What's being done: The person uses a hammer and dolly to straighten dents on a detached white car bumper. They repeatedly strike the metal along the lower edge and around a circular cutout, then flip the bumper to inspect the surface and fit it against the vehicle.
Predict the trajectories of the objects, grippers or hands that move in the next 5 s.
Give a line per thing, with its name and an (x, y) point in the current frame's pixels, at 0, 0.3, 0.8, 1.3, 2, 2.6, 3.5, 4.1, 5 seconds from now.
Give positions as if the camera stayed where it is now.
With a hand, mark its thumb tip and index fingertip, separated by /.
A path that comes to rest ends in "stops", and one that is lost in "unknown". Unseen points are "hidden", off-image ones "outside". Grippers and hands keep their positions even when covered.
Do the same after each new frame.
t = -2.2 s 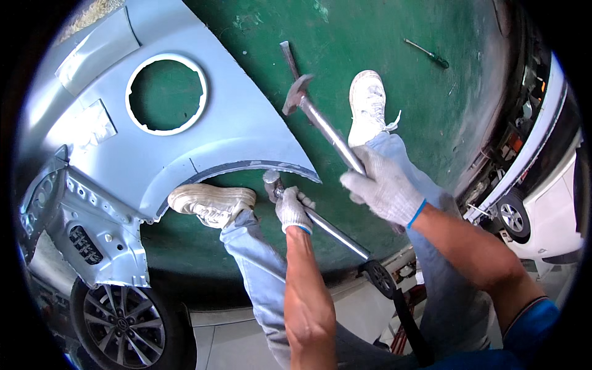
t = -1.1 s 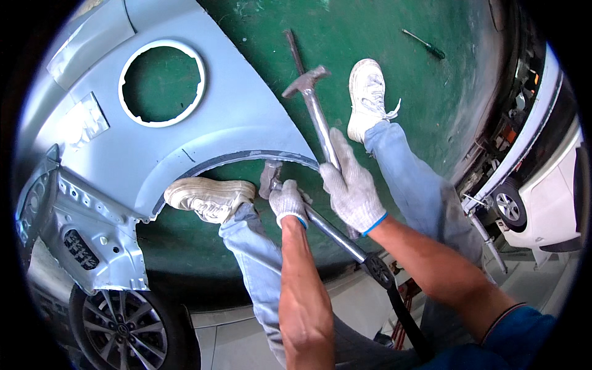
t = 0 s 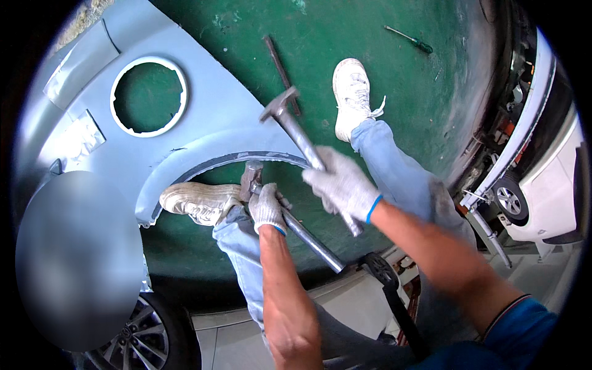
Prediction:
cross-peen body hammer with metal handle: (303, 144) (349, 85) (357, 74) (360, 61) (304, 129) (303, 146) (302, 147) (297, 145) (290, 147)
small sledgehammer with metal handle: (283, 213) (274, 220) (266, 226) (297, 202) (299, 183) (302, 185) (302, 187) (297, 188) (297, 188)
left hand: (272, 183)/(273, 189) (262, 189)/(263, 194) (248, 198)/(248, 200) (274, 184)/(278, 187) (277, 169)/(275, 170) (276, 169)/(276, 172) (276, 170)/(277, 173) (272, 172)/(272, 174) (272, 173)/(271, 174)
right hand: (308, 175)/(308, 162) (353, 108)/(354, 109) (363, 96)/(364, 93) (367, 74)/(369, 62) (321, 145)/(309, 126) (318, 156)/(299, 132) (317, 157)/(296, 132) (314, 155)/(294, 130) (308, 155)/(284, 133)

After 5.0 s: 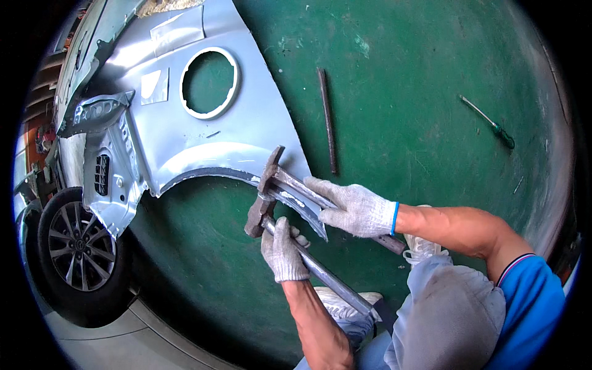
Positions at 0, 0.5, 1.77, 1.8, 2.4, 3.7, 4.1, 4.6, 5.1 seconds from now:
cross-peen body hammer with metal handle: (311, 195) (319, 197) (331, 189) (332, 193) (327, 196) (343, 170) (339, 167) (347, 178) (364, 143)
small sledgehammer with metal handle: (302, 254) (299, 253) (303, 257) (306, 256) (304, 254) (310, 255) (313, 254) stops
left hand: (282, 220)/(283, 223) (280, 218)/(279, 222) (284, 222)/(286, 227) (287, 223)/(289, 227) (284, 219)/(285, 223) (291, 220)/(291, 223) (293, 217)/(294, 222) (296, 223)/(296, 227) (298, 224)/(297, 227)
right hand: (326, 214)/(312, 178) (332, 219)/(318, 180) (343, 212)/(331, 172) (345, 215)/(334, 175) (342, 218)/(328, 180) (353, 198)/(352, 153) (344, 201)/(341, 157) (359, 208)/(349, 164) (370, 174)/(369, 137)

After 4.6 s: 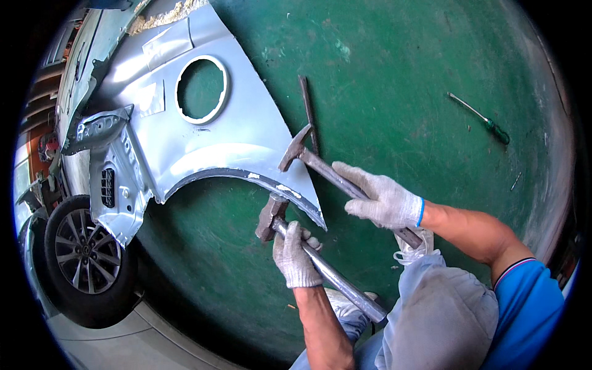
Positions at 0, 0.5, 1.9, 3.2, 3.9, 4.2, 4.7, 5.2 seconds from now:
cross-peen body hammer with metal handle: (337, 179) (352, 144) (324, 200) (367, 128) (340, 185) (336, 198) (333, 201) (329, 201)
right hand: (350, 208)/(340, 166) (358, 175)/(358, 137) (339, 222)/(324, 183) (365, 177)/(362, 138) (355, 211)/(342, 171) (351, 212)/(341, 169) (348, 226)/(335, 190) (347, 226)/(331, 186)

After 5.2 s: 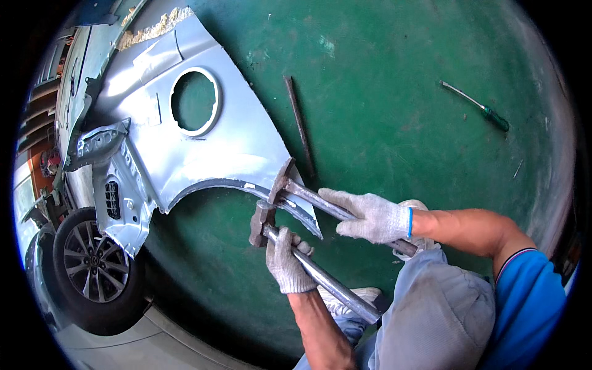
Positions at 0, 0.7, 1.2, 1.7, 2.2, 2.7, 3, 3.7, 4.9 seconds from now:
cross-peen body hammer with metal handle: (324, 204) (330, 180) (330, 205) (334, 206) (343, 198) (339, 213) (339, 213) (341, 196) (333, 211)
small sledgehammer with metal handle: (303, 260) (304, 261) (309, 263) (306, 264) (310, 275) (316, 266) (313, 264) (311, 263) (306, 264)
left hand: (282, 230)/(286, 233) (287, 231)/(290, 235) (293, 234)/(293, 234) (289, 233)/(291, 238) (295, 246)/(297, 250) (297, 236)/(297, 237) (296, 236)/(297, 238) (293, 235)/(295, 237) (290, 234)/(290, 234)
right hand: (342, 228)/(325, 189) (343, 215)/(332, 171) (346, 230)/(332, 190) (354, 230)/(333, 191) (354, 222)/(341, 181) (353, 236)/(340, 197) (352, 237)/(339, 198) (355, 223)/(340, 176) (347, 235)/(332, 196)

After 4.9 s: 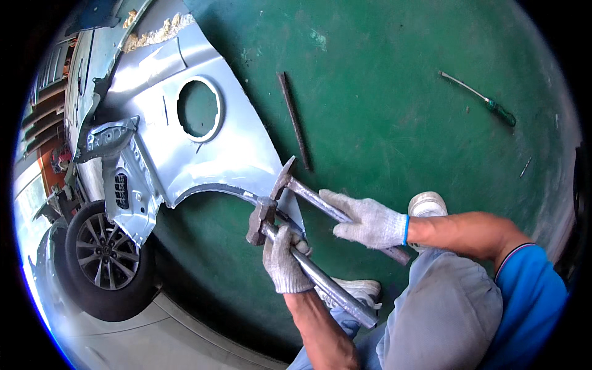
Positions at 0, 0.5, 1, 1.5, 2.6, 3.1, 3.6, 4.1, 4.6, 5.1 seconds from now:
cross-peen body hammer with metal handle: (326, 207) (321, 213) (315, 237) (317, 236) (327, 207) (331, 197) (326, 217) (327, 223) (336, 209) (329, 227)
small sledgehammer with metal handle: (299, 258) (275, 281) (291, 278) (293, 278) (295, 276) (296, 273) stops
left hand: (284, 228)/(285, 228) (260, 255)/(261, 253) (281, 257)/(280, 254) (283, 257)/(281, 254) (286, 253)/(282, 250) (286, 250)/(284, 246) stops
right hand: (338, 232)/(326, 192) (334, 236)/(323, 196) (327, 257)/(316, 221) (333, 256)/(319, 219) (337, 242)/(333, 200) (339, 231)/(338, 187) (339, 246)/(333, 204) (340, 249)/(330, 207) (350, 236)/(343, 195) (345, 252)/(334, 212)

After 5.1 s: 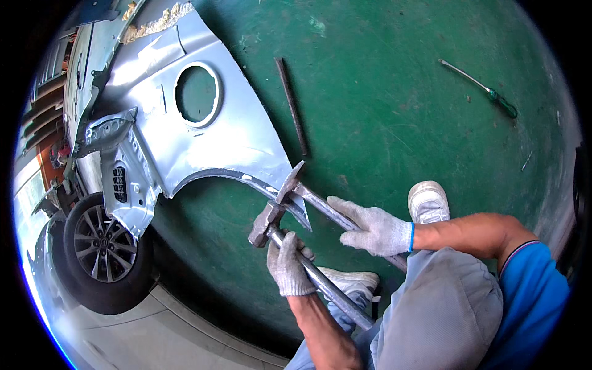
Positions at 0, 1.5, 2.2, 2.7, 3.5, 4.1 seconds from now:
cross-peen body hammer with metal handle: (330, 213) (336, 215) (332, 208) (335, 213) (354, 198) (351, 207)
small sledgehammer with metal handle: (301, 261) (304, 261) (302, 257) (304, 258) (313, 260) (312, 260)
left hand: (290, 235)/(288, 233) (295, 234)/(291, 232) (292, 231)/(288, 227) (296, 231)/(292, 228) (304, 233)/(300, 229) (305, 234)/(298, 229)
right hand: (347, 240)/(335, 198) (353, 243)/(340, 201) (348, 235)/(335, 192) (354, 244)/(340, 200) (371, 231)/(363, 190) (369, 236)/(357, 195)

